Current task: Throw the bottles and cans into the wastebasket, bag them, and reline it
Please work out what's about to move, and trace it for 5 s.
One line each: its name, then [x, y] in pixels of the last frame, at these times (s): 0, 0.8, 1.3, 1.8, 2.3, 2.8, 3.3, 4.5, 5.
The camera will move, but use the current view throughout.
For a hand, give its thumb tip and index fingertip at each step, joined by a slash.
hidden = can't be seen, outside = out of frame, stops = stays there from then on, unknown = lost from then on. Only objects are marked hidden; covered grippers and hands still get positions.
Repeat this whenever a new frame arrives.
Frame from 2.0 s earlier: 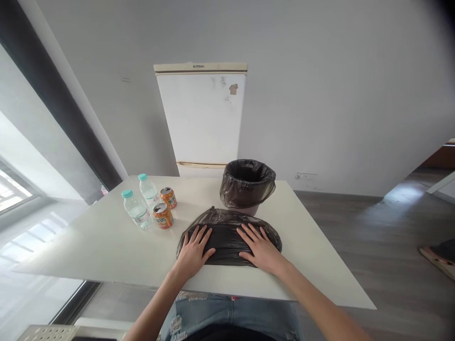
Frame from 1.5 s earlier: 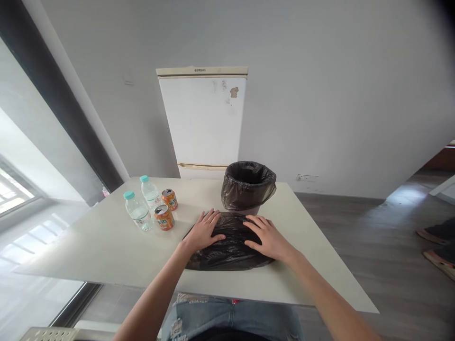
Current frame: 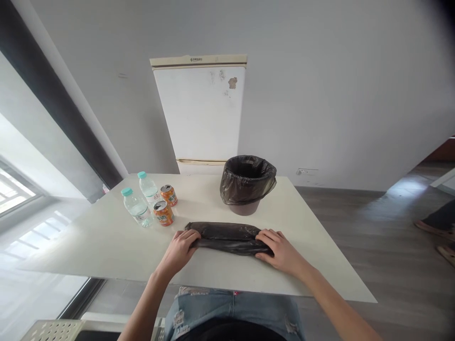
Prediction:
folded black trash bag: [226, 238] [231, 235] [230, 232] [236, 234] [227, 231] [229, 234] [231, 233] [221, 229] [221, 228]
left hand: [196, 243]/[201, 243] [202, 222]/[205, 215] [235, 248]/[236, 225] [235, 247]/[235, 224] [251, 245]/[250, 226] [206, 233]/[209, 217] [197, 225]/[199, 215] [210, 224]/[215, 215] [217, 234]/[222, 219]
right hand: [257, 252]/[254, 240] [258, 220]/[257, 224] [231, 240]/[231, 222] [249, 238]/[249, 222] [250, 238]/[248, 224] [248, 238]/[248, 223] [269, 229]/[278, 227] [218, 227]/[219, 222] [224, 236]/[220, 220]

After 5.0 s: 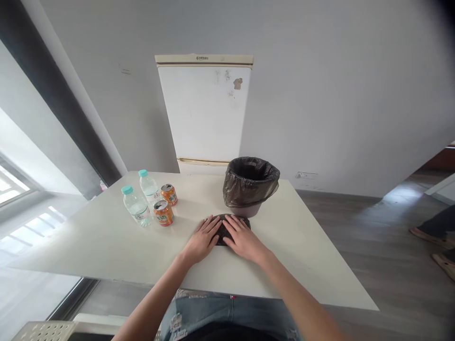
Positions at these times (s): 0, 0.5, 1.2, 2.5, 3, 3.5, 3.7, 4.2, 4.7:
folded black trash bag: [223, 230] [224, 230] [237, 237] [209, 227] [213, 229] [211, 231] [211, 233] [278, 237] [300, 240]
left hand: [218, 236]/[223, 221] [219, 239]/[224, 223] [223, 254]/[234, 243] [201, 229]/[207, 219] [208, 232]/[215, 221] [205, 231]/[211, 221] [201, 225]/[206, 219] [201, 225]/[204, 228] [202, 225]/[204, 228]
right hand: [225, 238]/[221, 222] [229, 236]/[228, 220] [257, 226]/[262, 231] [208, 236]/[210, 220] [209, 246]/[214, 221] [208, 238]/[206, 220] [210, 239]/[207, 223] [285, 242]/[278, 226] [305, 240]/[297, 223]

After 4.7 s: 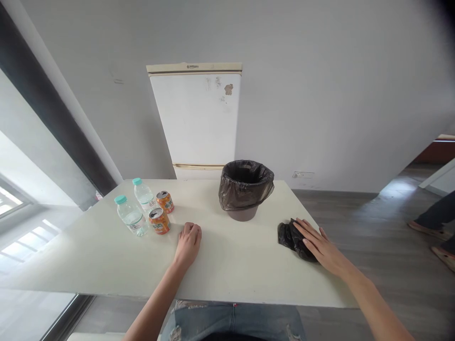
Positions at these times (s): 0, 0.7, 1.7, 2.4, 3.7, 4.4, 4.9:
mauve plastic wastebasket: [245, 193] [245, 193] [245, 193] [245, 193] [245, 193] [241, 195] [231, 208]
black bin liner: [246, 186] [246, 186] [246, 186] [246, 186] [246, 186] [243, 183] [234, 195]
left hand: [198, 230]/[201, 233] [202, 232]/[203, 233] [220, 224]/[215, 228] [220, 222]/[218, 226] [220, 221]/[218, 226] [210, 211]/[204, 219] [207, 209]/[202, 217]
right hand: [302, 239]/[293, 223] [269, 237]/[270, 246] [222, 224]/[232, 232] [222, 224]/[231, 232] [221, 223]/[230, 234] [241, 190]/[246, 181] [230, 205]/[229, 204]

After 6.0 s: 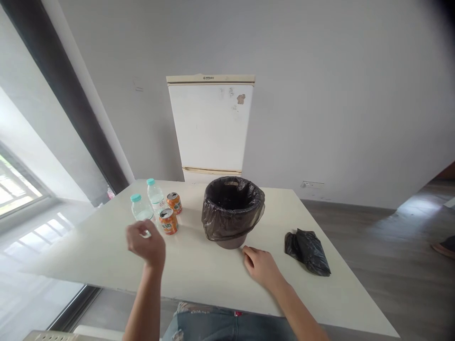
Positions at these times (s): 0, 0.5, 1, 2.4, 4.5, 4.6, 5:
clear bottle with teal cap: [143, 213] [146, 217] hidden [238, 196] stops
clear bottle with teal cap: [157, 199] [157, 199] [157, 199] [157, 199] [154, 153] [171, 143] [232, 187]
left hand: [151, 221]/[149, 225] [149, 202]/[136, 203] unknown

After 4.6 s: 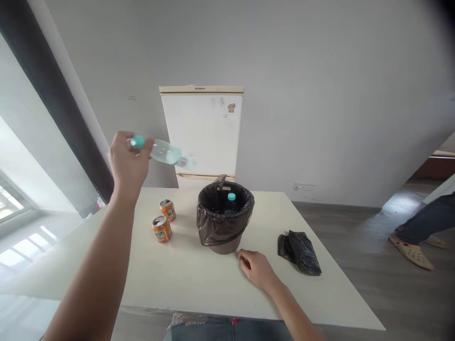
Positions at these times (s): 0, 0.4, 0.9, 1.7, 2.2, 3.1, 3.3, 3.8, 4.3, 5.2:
clear bottle with teal cap: [163, 152] [223, 192] [234, 207] [239, 210] stops
orange soda can: [162, 229] [162, 229] [162, 229] [162, 229] [162, 229] [220, 191] [218, 201] [218, 212] stops
left hand: [153, 144]/[142, 139] [227, 178]/[224, 172] [233, 210]/[242, 206] [229, 201]/[230, 194] [165, 221]/[158, 212] [220, 190]/[218, 179] [219, 205]/[220, 193] [216, 215]/[222, 213] [217, 216]/[222, 214] [173, 209]/[167, 206]

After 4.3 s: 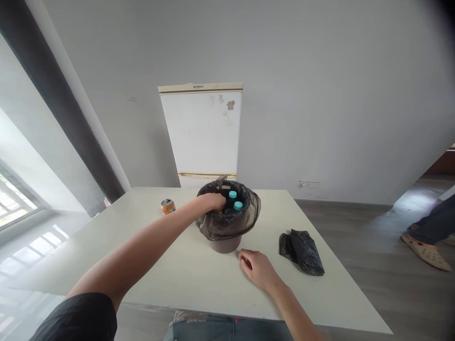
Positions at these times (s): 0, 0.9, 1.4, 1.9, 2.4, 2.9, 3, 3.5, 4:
orange soda can: [168, 207] [170, 211] [177, 172] [217, 197] [216, 201] [216, 202] [215, 202] [217, 211] [217, 211]
left hand: [216, 215]/[221, 213] [173, 208]/[168, 205] [176, 176]/[165, 167] [216, 203]/[216, 191] [212, 207]/[216, 194] [211, 207]/[215, 195] [213, 206]/[216, 195] [186, 198]/[193, 195] [207, 241]/[205, 235]

